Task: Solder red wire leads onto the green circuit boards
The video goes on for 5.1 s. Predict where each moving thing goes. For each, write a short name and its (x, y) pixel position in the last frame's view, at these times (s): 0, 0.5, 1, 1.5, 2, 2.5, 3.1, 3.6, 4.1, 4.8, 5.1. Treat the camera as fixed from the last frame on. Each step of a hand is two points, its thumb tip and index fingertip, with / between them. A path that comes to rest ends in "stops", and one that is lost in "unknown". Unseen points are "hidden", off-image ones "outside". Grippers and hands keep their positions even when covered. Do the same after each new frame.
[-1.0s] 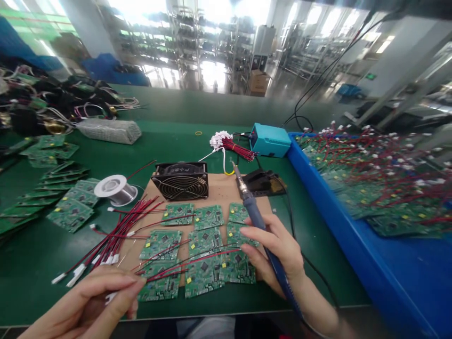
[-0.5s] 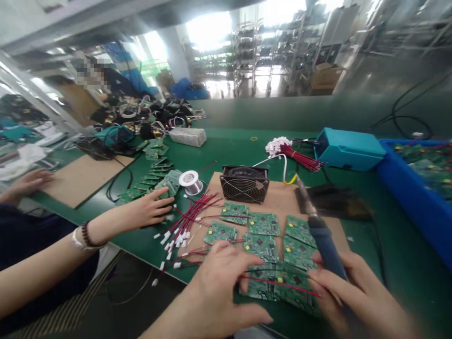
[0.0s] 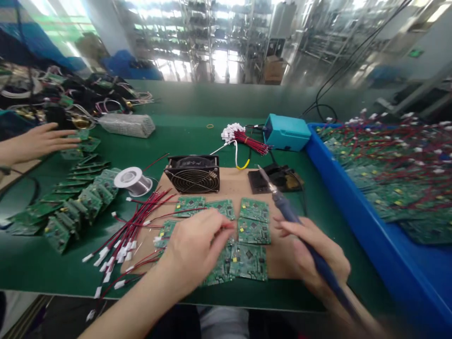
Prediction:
blue soldering iron: (300, 233) (276, 218) (300, 197) (299, 198) (293, 201) stops
red and black wire lead with white connector: (233, 227) (241, 207) (235, 203) stops
left hand: (228, 226)/(229, 234) (239, 205)/(240, 210) (234, 202)/(236, 206) stops
right hand: (290, 238)/(279, 226) (268, 219)/(264, 213) (298, 195)/(293, 186) (305, 189)/(297, 197) (297, 191)/(292, 200) (296, 192)/(291, 200) (295, 193)/(291, 201) (298, 190)/(293, 199) (296, 192)/(292, 200) stops

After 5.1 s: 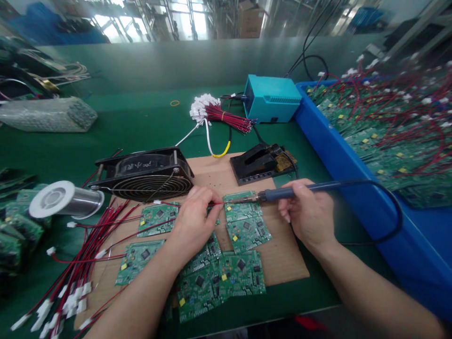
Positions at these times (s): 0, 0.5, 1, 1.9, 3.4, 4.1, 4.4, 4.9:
right hand: (291, 181)/(286, 191) (291, 182)/(287, 191) (294, 180)/(290, 188) (290, 181)/(288, 190) (295, 180)/(294, 186) (292, 180)/(291, 188) stops

